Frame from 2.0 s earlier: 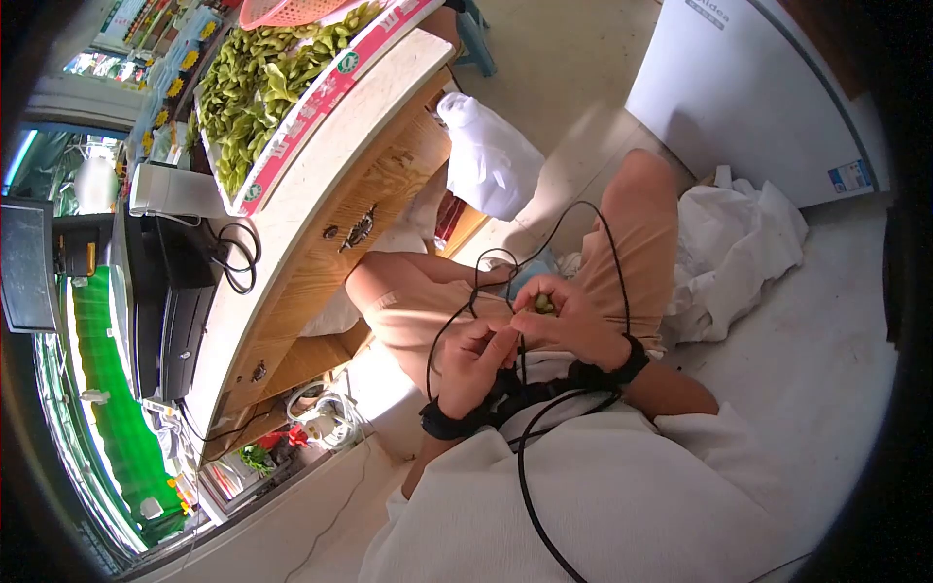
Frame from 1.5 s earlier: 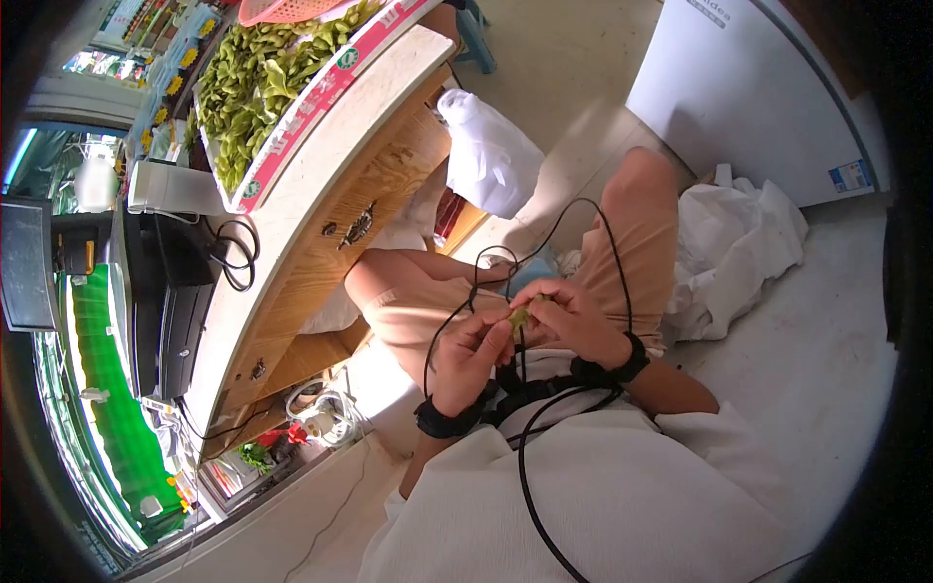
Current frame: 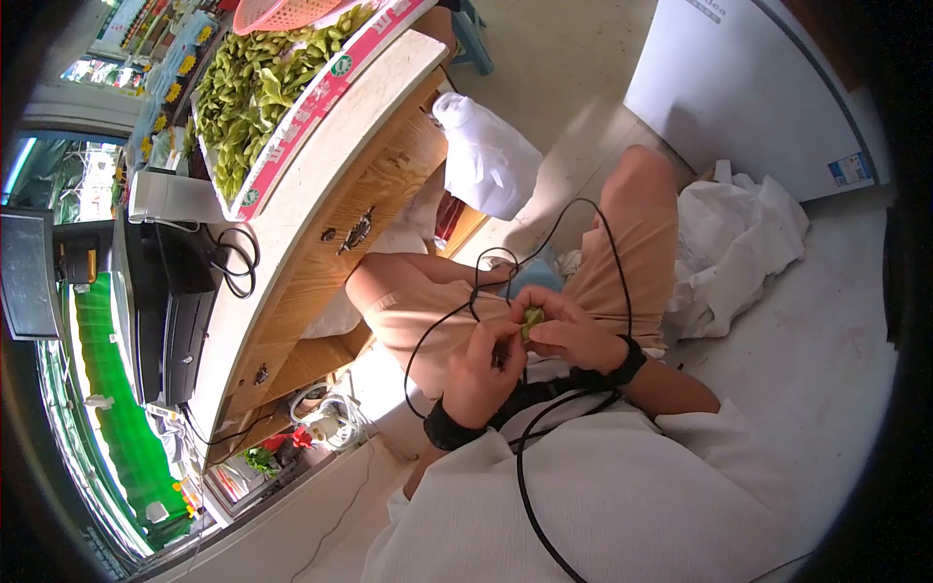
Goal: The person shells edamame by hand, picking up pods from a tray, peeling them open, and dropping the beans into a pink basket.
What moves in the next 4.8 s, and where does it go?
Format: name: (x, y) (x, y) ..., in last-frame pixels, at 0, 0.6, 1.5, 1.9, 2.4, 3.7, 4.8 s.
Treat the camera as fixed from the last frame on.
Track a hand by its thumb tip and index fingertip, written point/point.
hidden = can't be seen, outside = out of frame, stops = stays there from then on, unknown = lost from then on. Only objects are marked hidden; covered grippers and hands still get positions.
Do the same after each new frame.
handful of shelled edamame beans: (535, 313) (534, 314) (565, 268) (537, 180) outside hidden hidden
left hand: (517, 341)/(509, 328) (524, 339)/(522, 328) (242, 58)/(240, 61) (334, 195)/(336, 178) (430, 317)/(438, 299) (387, 317)/(390, 302) (381, 319)/(390, 305)
right hand: (529, 332)/(520, 320) (531, 328)/(516, 322) (550, 238)/(546, 259) (522, 149)/(515, 156) outside (245, 91)/(234, 67) (203, 63)/(205, 49)

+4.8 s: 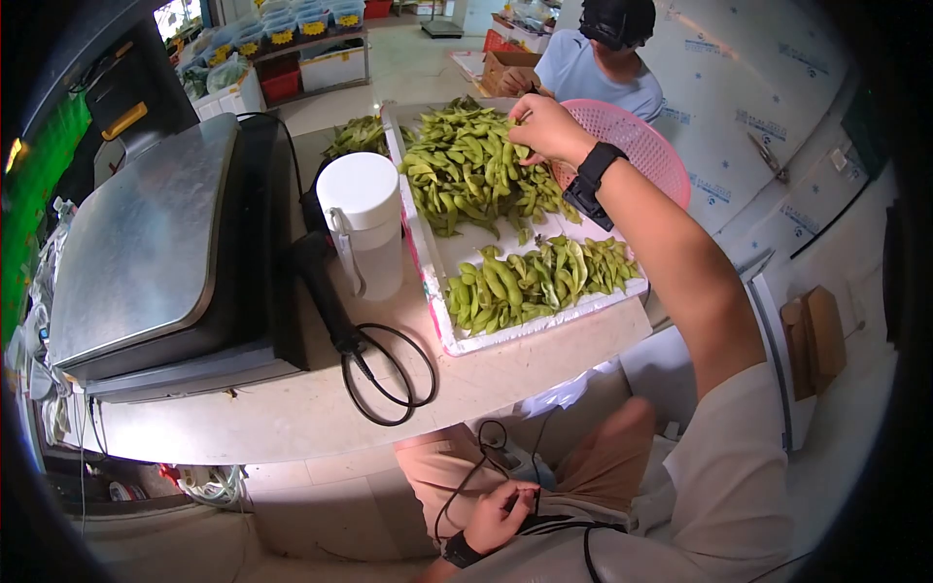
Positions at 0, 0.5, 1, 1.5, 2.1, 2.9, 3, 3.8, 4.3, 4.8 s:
bunch of green edamame pods: (519, 143) (537, 131) (618, 271) (616, 479) (616, 522) (582, 526) (586, 527) (581, 519) (579, 517) (587, 513)
left hand: (527, 497)/(535, 488) (528, 498)/(535, 489) (522, 462)/(519, 432) (572, 471)/(622, 457) (605, 496)/(623, 491) (575, 502)/(582, 505) (591, 504)/(593, 509) (601, 513)/(599, 507) stops
right hand: (509, 137)/(513, 121) (525, 119)/(526, 106) (635, 254)/(621, 236) (622, 485)/(610, 463) (629, 520)/(637, 506) (630, 511)/(633, 492) (627, 512)/(629, 493) (620, 510)/(615, 504) (617, 506)/(610, 504) (615, 501)/(612, 501)

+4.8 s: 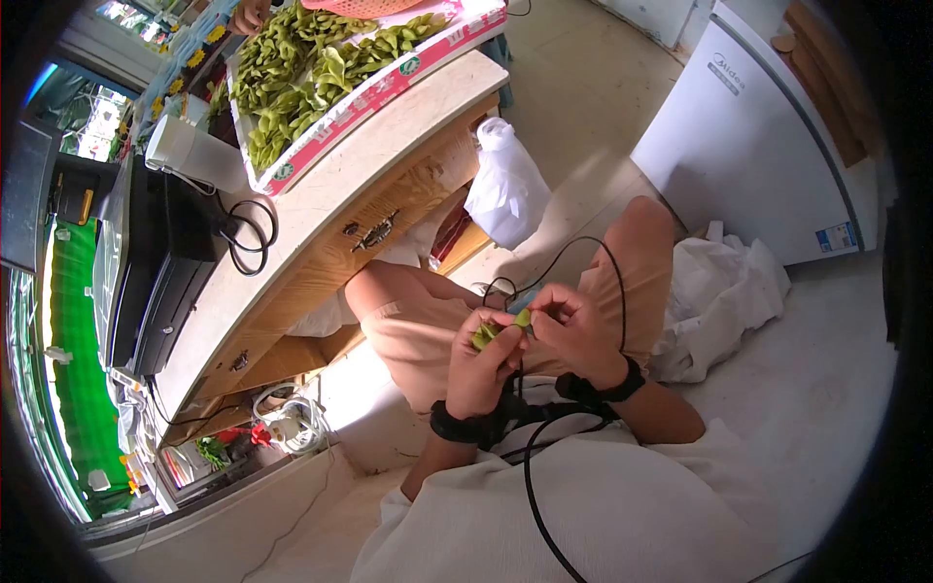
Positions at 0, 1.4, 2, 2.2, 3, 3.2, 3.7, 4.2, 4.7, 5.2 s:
bunch of green edamame pods: (484, 335) (474, 342) (437, 308) (438, 307) (439, 304) (453, 303) (492, 316) (471, 310) (472, 306) (478, 310)
green edamame pod: (523, 318) (513, 317) (490, 181) (434, 62) hidden hidden hidden hidden hidden hidden
handful of shelled edamame beans: hidden (540, 309) hidden hidden hidden hidden hidden (536, 281) (542, 282) hidden
left hand: (513, 331)/(509, 326) (499, 325)/(499, 322) (458, 290)/(467, 277) (459, 289)/(471, 277) (464, 292)/(458, 266) (481, 294)/(474, 258) (482, 285)/(512, 282) (501, 307)/(498, 300) (502, 301)/(498, 297) (509, 297)/(496, 284)
right hand: (532, 315)/(530, 316) (538, 322)/(525, 313) (501, 181)/(490, 176) (449, 68)/(439, 61) (425, 246)/(427, 236) (480, 286)/(478, 274) (523, 283)/(517, 275) (519, 293)/(511, 286) (520, 289)/(517, 286) (523, 285)/(524, 284)

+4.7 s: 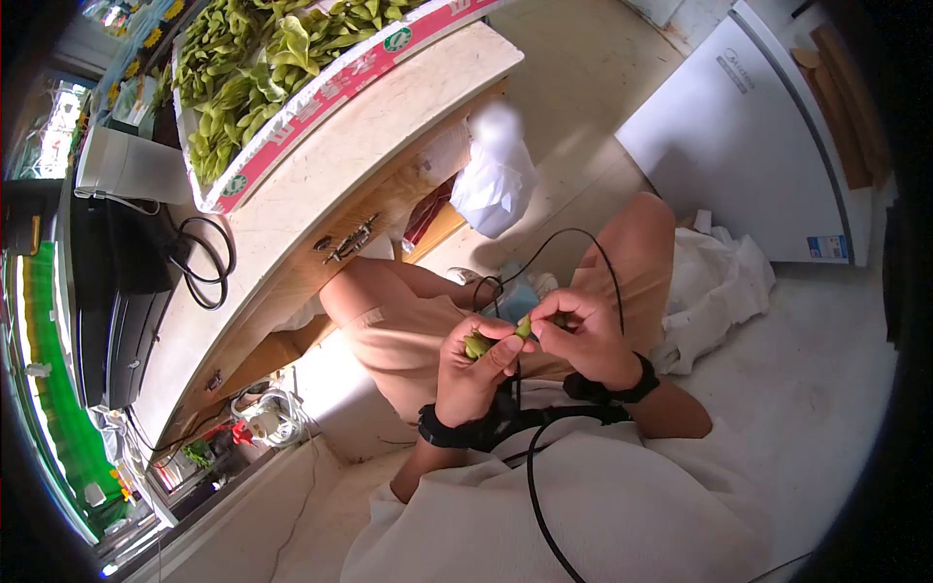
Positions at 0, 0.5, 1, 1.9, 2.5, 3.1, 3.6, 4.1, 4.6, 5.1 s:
bunch of green edamame pods: (478, 345) (486, 350) (484, 351) (462, 346) (430, 364) (426, 362) (439, 348) (465, 349) (454, 350) (443, 351)
green edamame pod: (523, 328) (527, 320) (519, 327) (505, 324) outside outside hidden hidden hidden hidden
handful of shelled edamame beans: (560, 319) hidden hidden (534, 318) outside outside (469, 300) (507, 315) (513, 312) (524, 302)
left hand: (513, 339)/(509, 334) (520, 334)/(506, 320) (511, 333)/(505, 326) (490, 329)/(490, 325) (452, 342)/(466, 335) (447, 340)/(462, 335) (471, 341)/(440, 292) (497, 347)/(481, 305) (484, 343)/(482, 320) (468, 347)/(475, 337)
right hand: (534, 327)/(530, 323) (534, 317)/(536, 316) (527, 332)/(530, 327) (516, 323)/(511, 322) outside outside (448, 338)/(452, 318) (477, 340)/(480, 331) (489, 329)/(486, 319) (499, 321)/(494, 315)

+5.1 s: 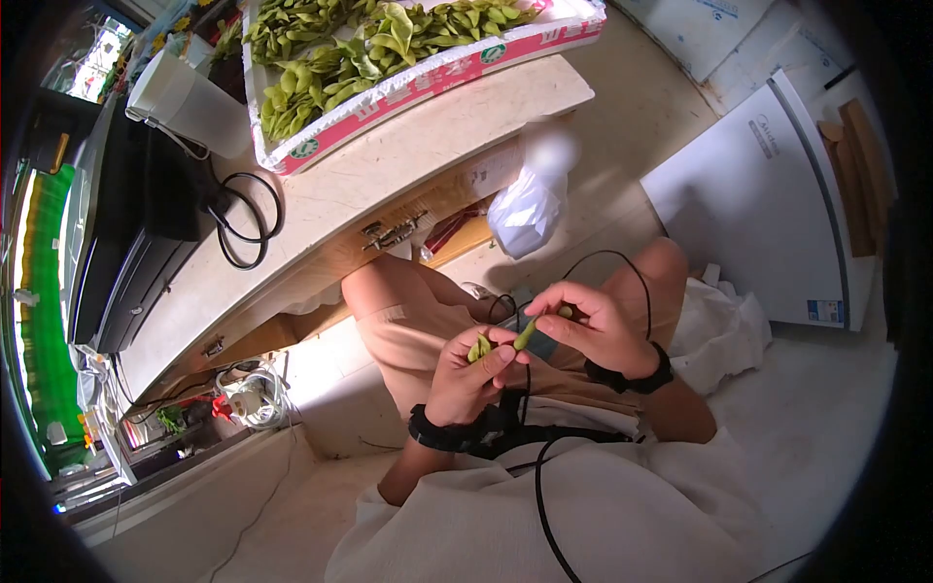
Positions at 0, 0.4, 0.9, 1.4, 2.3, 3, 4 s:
bunch of green edamame pods: (480, 348) (490, 348) (489, 348) (454, 344) (411, 351) (429, 342) (455, 344)
green edamame pod: (525, 334) (526, 318) (526, 316) (487, 312) (454, 319) (467, 314) (490, 321)
handful of shelled edamame beans: (566, 312) (557, 325) (561, 328) (520, 318) hidden hidden (510, 321)
left hand: (505, 347)/(511, 340) (519, 347)/(513, 333) (524, 343)/(514, 337) (490, 342)/(477, 326) (433, 334)/(438, 334) (447, 327)/(454, 325) (476, 328)/(473, 323)
right hand: (541, 325)/(536, 320) (535, 334)/(536, 331) (538, 330)/(537, 334) (496, 321)/(499, 324) (449, 323)/(451, 330) (483, 315)/(473, 316) (488, 335)/(492, 319)

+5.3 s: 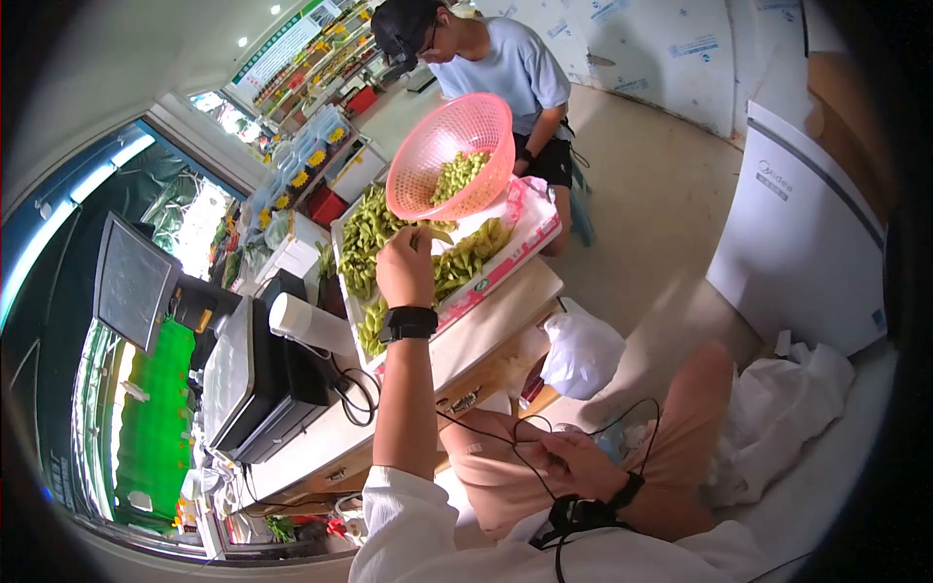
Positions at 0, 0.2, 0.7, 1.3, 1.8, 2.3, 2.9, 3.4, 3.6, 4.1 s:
bunch of green edamame pods: hidden hidden (508, 418) (508, 456) (501, 447) (511, 451) (523, 455) stops
green edamame pod: hidden hidden hidden (528, 445) (531, 425) (540, 426) (548, 429) stops
handful of shelled edamame beans: hidden hidden (578, 429) (559, 433) (559, 433) (565, 434) (570, 432) (567, 433) (565, 435) hidden
left hand: (426, 231)/(420, 235) (444, 221)/(441, 229) (531, 417)/(540, 391) (531, 459)/(540, 434) (516, 439)/(523, 437) (534, 446)/(532, 442) (547, 447)/(538, 439) stops
right hand: (548, 439)/(536, 452) (549, 437)/(538, 445) (557, 435)/(552, 431) (536, 438)/(539, 439) (541, 440)/(541, 438) (547, 441)/(549, 442) stops

